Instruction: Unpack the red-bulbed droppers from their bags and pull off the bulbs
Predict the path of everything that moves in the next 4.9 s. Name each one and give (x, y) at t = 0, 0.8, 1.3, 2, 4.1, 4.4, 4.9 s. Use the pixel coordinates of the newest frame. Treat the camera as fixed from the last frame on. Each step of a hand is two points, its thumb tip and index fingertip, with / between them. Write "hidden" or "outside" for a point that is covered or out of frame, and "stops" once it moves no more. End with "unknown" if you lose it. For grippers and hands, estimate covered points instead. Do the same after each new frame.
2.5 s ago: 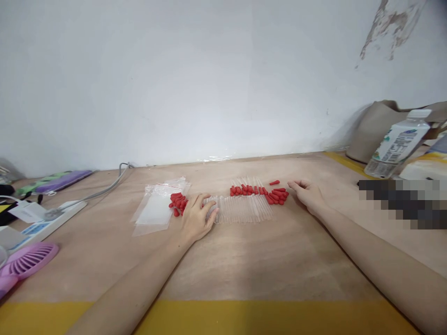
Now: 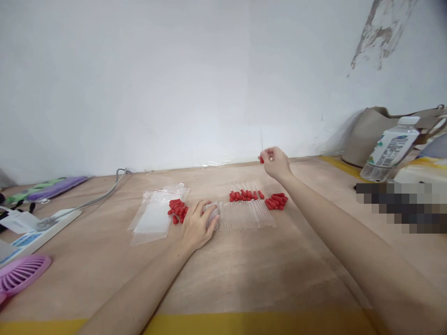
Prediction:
red rubber bulb: hidden (246, 232) (248, 234) (292, 175) hidden hidden hidden
clear dropper tube: hidden (236, 231) (235, 233) (214, 203) hidden hidden hidden
red rubber bulb: hidden hidden hidden hidden (263, 188) (260, 183) (249, 231)
clear dropper tube: hidden hidden hidden hidden (258, 181) (247, 176) (239, 230)
left hand: (216, 215)/(217, 206) (235, 233)/(239, 228) (231, 237)/(236, 234) (208, 210)/(214, 203) (223, 223)/(227, 213) (222, 220)/(221, 200) (236, 233)/(242, 225)

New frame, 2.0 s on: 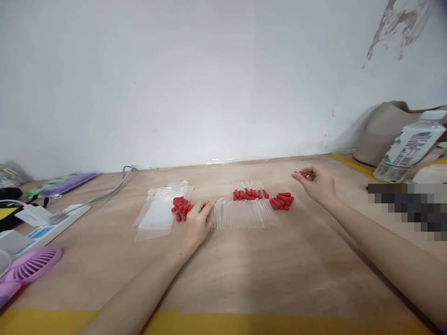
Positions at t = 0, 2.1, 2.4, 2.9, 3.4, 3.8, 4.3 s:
red rubber bulb: hidden (268, 187) (265, 182) (253, 231) (252, 235) (253, 235) (257, 235)
clear dropper tube: hidden (262, 180) (251, 175) (242, 229) (242, 234) stops
left hand: (210, 208)/(218, 202) (226, 222)/(230, 212) (225, 219)/(224, 198) (239, 233)/(245, 224) (240, 235)/(242, 232) (240, 236)/(242, 235) (237, 237)/(242, 235)
right hand: (293, 176)/(297, 174) (259, 181)/(263, 183) (260, 183)/(260, 178) (257, 231)/(251, 229) (252, 235)/(248, 233) (255, 237)/(249, 233) (261, 237)/(252, 233)

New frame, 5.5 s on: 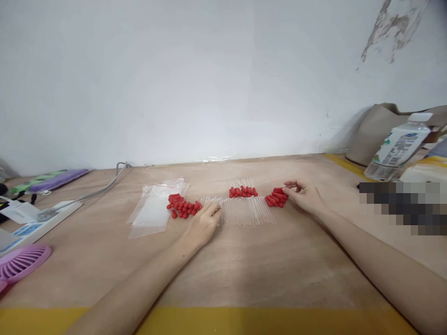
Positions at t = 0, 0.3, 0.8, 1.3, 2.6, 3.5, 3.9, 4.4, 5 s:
red rubber bulb: (255, 193) (255, 193) (255, 193) (254, 189) (248, 231) (280, 202) (300, 185) (285, 188) hidden
clear dropper tube: hidden hidden hidden (250, 181) (238, 230) (222, 207) (217, 200) hidden hidden
left hand: (217, 213)/(224, 214) (230, 222)/(233, 207) (230, 225)/(234, 209) (227, 221)/(231, 209) (237, 232)/(242, 229) (211, 211)/(215, 208) (211, 207)/(219, 204) (224, 216)/(227, 205) (226, 219)/(228, 208)
right hand: (284, 188)/(284, 184) (288, 185)/(288, 185) (261, 185)/(262, 188) (251, 187)/(253, 193) (248, 232)/(246, 228) (283, 203)/(279, 199) (292, 186)/(295, 186) (289, 190)/(288, 181) (292, 187)/(291, 186)

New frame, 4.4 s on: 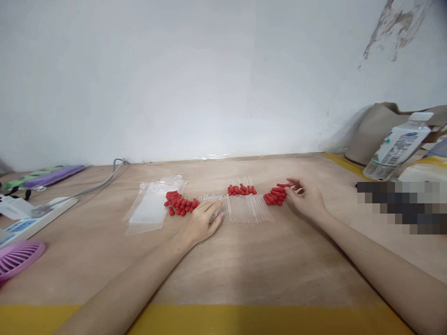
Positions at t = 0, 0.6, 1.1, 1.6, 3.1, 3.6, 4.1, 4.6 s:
left hand: (222, 214)/(225, 203) (223, 217)/(226, 206) (227, 223)/(226, 206) (227, 223)/(230, 207) (233, 228)/(235, 227) (232, 229)/(234, 228) (233, 230)/(234, 231) (233, 233)/(235, 235)
right hand: (288, 188)/(287, 180) (291, 185)/(290, 185) (258, 183)/(260, 186) unknown

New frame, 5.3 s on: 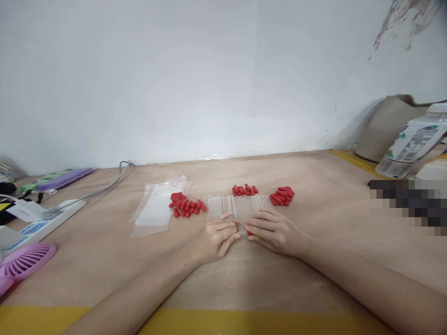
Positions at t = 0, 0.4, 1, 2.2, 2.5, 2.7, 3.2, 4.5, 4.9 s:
red rubber bulb: (251, 234) (252, 231) (253, 234) (253, 234) (254, 232) (256, 228) (295, 180) hidden hidden
clear dropper tube: (238, 234) (239, 231) (239, 235) (240, 233) (240, 233) (241, 230) (216, 196) hidden hidden
left hand: (237, 235)/(242, 237) (238, 235)/(241, 235) (237, 238)/(240, 241) (236, 236)/(239, 237) (236, 235)/(241, 234) (236, 233)/(240, 232) (212, 206)/(218, 197) (221, 218)/(228, 214) (229, 226)/(229, 211)
right hand: (252, 236)/(246, 230) (251, 233)/(248, 229) (257, 236)/(252, 230) (254, 232)/(251, 229) (259, 228)/(253, 228) (263, 225)/(255, 227) (294, 182)/(290, 179) (294, 180)/(292, 181) (251, 182)/(254, 184)

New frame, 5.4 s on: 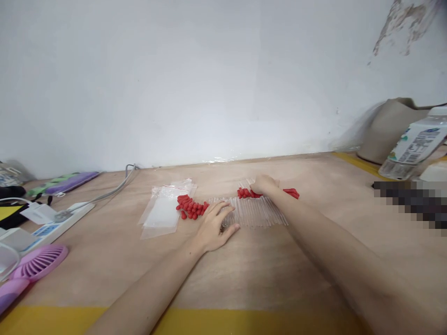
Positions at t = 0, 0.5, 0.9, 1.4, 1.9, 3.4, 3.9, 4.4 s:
red rubber bulb: (256, 193) (255, 203) (244, 220) (241, 221) (243, 229) (213, 211) (183, 194) hidden
clear dropper tube: (251, 183) (250, 191) (252, 221) (253, 219) (251, 230) (263, 207) (259, 200) hidden
left hand: (236, 225)/(236, 208) (238, 217)/(239, 206) (248, 225)/(252, 218) (237, 225)/(241, 220) (245, 233)/(248, 226) (216, 213)/(217, 212) (191, 195)/(187, 190) (206, 200)/(203, 203)
right hand: (252, 187)/(255, 188) (253, 206)/(252, 202) (246, 218)/(242, 217) (260, 222)/(255, 213) (253, 232)/(251, 235) (270, 214)/(262, 211) (266, 204)/(259, 203) (256, 212)/(255, 208)

